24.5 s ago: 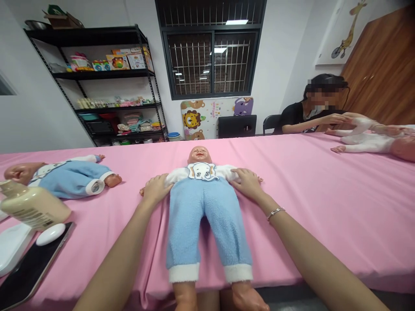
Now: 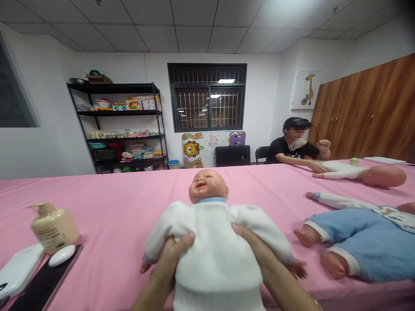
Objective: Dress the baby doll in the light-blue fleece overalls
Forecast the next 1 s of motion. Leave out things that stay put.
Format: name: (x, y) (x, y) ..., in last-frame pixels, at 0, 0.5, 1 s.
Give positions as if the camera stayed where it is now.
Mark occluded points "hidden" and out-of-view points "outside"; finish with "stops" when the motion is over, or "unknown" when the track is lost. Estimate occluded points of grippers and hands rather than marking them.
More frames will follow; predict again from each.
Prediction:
baby doll in white with blue cuffs: (214, 246) (203, 222) (197, 209)

